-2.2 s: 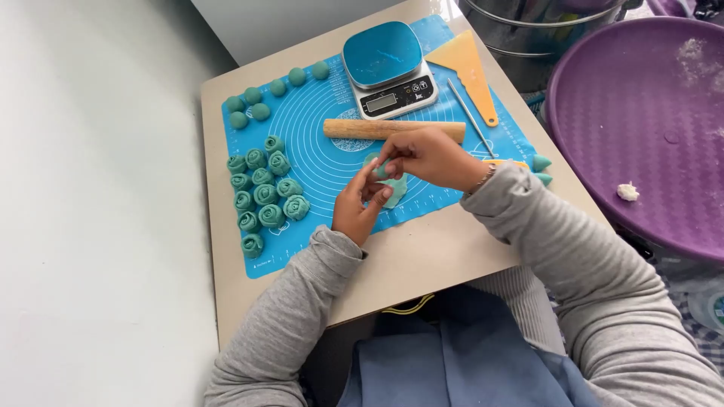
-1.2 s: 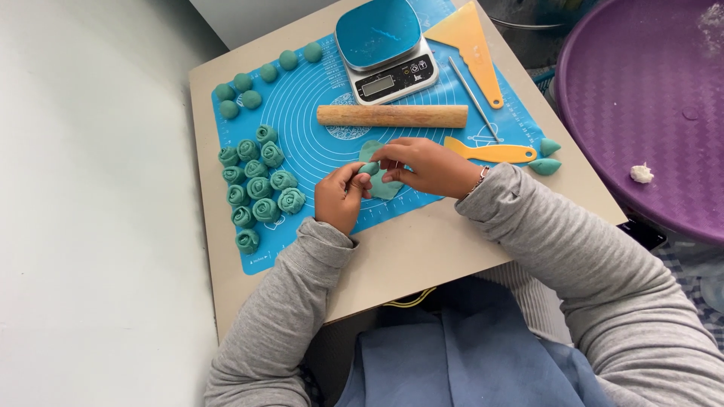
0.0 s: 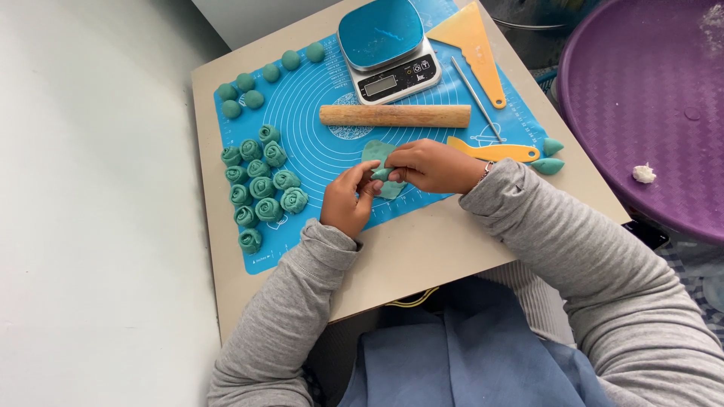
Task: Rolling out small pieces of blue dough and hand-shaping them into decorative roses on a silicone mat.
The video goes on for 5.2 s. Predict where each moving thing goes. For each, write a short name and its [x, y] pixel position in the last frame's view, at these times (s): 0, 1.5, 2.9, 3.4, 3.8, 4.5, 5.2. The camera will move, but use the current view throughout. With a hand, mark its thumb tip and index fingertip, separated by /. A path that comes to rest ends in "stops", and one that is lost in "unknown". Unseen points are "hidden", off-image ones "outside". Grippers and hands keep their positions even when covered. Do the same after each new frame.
left hand: [379, 180]/[379, 164] [378, 178]/[378, 176] [375, 185]/[378, 185] [373, 189]/[376, 166] [373, 186]/[374, 161] [366, 178]/[367, 155] [372, 190]/[376, 157]
right hand: [389, 174]/[392, 176] [392, 188]/[392, 181] [381, 184]/[388, 184] [380, 185]/[389, 179] [377, 184]/[376, 175] [382, 173]/[380, 180] [377, 181]/[382, 175]

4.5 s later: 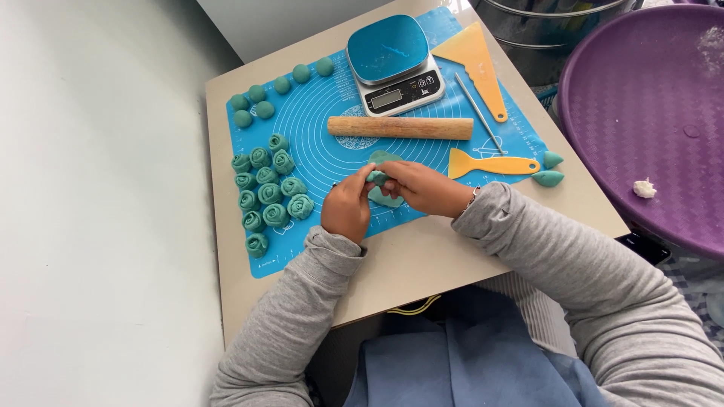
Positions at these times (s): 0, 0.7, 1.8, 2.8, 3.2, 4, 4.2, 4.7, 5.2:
left hand: [371, 185]/[372, 162] [376, 196]/[381, 165] [383, 191]/[384, 161] [371, 181]/[381, 173] [387, 189]/[380, 175] [364, 191]/[378, 192] [367, 180]/[380, 179] stops
right hand: [386, 179]/[384, 186] [381, 187]/[386, 182] [392, 182]/[394, 189] [385, 194]/[388, 193] [384, 197]/[389, 199] [388, 192]/[391, 194] stops

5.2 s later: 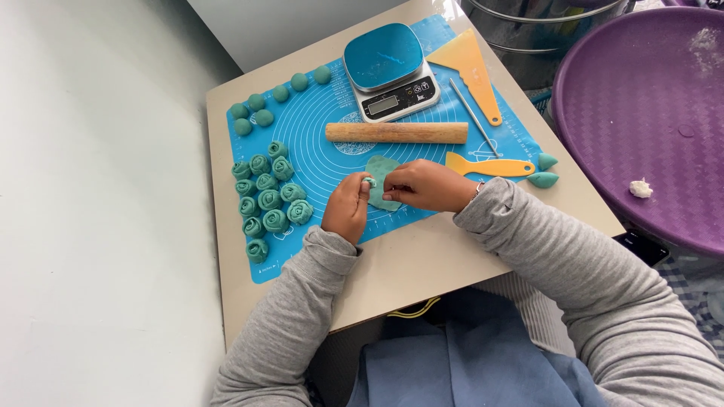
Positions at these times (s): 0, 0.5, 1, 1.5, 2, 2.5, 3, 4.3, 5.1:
left hand: [366, 183]/[374, 180] [370, 180]/[370, 168] [367, 194]/[379, 194] [379, 190]/[376, 178] [376, 192]/[380, 190] [381, 193]/[384, 180] [373, 194]/[380, 187] [370, 192]/[382, 197] [374, 187]/[379, 178]

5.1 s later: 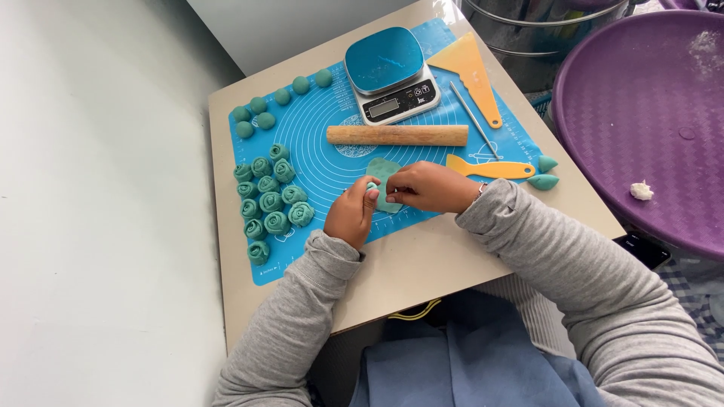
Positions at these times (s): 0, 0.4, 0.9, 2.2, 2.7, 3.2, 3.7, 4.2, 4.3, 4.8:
small teal dough cone: [372, 187] [376, 196] [373, 190] [376, 190] [381, 198] [387, 189] [393, 197] [402, 186] [401, 182] [398, 167]
left hand: [375, 190]/[380, 180] [367, 193]/[381, 197] [369, 188]/[386, 182] [387, 197]/[379, 178] [374, 200]/[382, 191] [376, 200]/[388, 168] [377, 203]/[383, 161] [382, 196]/[377, 167] [385, 197]/[379, 169] [392, 207]/[378, 175]
right hand: [392, 197]/[392, 197] [393, 197]/[393, 197] [393, 195]/[393, 196] [392, 195]/[394, 196] [393, 196]/[394, 197] [384, 198]/[394, 194] [381, 204]/[387, 201] [392, 186]/[398, 195] [392, 182]/[397, 194] [395, 168]/[386, 166]

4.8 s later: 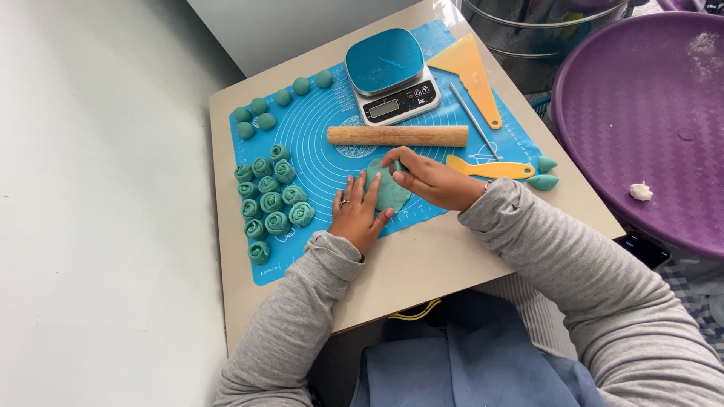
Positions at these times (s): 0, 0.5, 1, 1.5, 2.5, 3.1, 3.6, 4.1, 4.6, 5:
small teal dough cone: [398, 167] [400, 172] [397, 171] [392, 181] [399, 171] [401, 173] [400, 160] [394, 171] [402, 171] [400, 160]
left hand: [392, 208]/[378, 175] [393, 210]/[380, 178] [394, 210]/[381, 179] [394, 211]/[380, 181] [396, 213]/[379, 177] [395, 214]/[379, 178] [395, 213]/[380, 178] [395, 213]/[381, 179] [394, 212]/[381, 179] [378, 190]/[366, 167]
right hand: [395, 169]/[386, 167] [395, 179]/[397, 177] [395, 171]/[380, 168] [393, 192]/[381, 174] [401, 176]/[387, 168] [398, 177]/[399, 183] [401, 162]/[385, 155] [395, 177]/[381, 166] [395, 174]/[395, 172] [400, 160]/[387, 152]

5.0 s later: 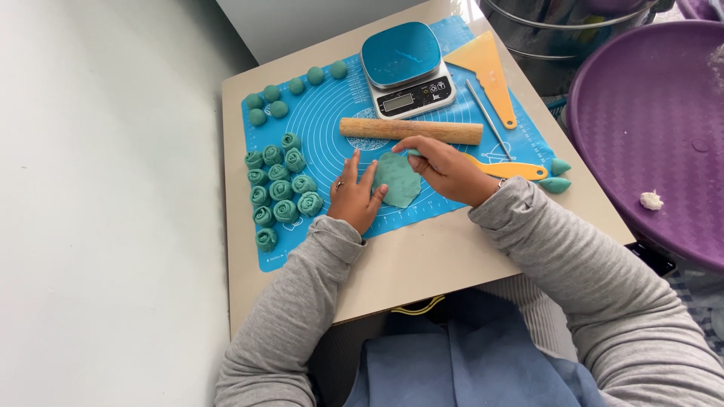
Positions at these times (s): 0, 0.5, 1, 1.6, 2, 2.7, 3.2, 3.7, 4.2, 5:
small teal dough cone: [412, 154] [417, 164] [412, 169] [410, 162] [404, 165] [402, 173] [400, 167] [406, 160] [404, 164] [403, 170]
left hand: [386, 183]/[375, 161] [375, 171]/[363, 154] [362, 164]/[353, 162] [360, 163]/[346, 147] [367, 169]/[356, 149] stops
right hand: [412, 154]/[400, 145] [405, 169]/[402, 162] [404, 173]/[408, 180] [399, 162]/[397, 160] [401, 170]/[389, 155] [407, 173]/[397, 177] [402, 171]/[397, 170] [409, 164]/[397, 163] [409, 168]/[395, 161] [409, 176]/[397, 169]

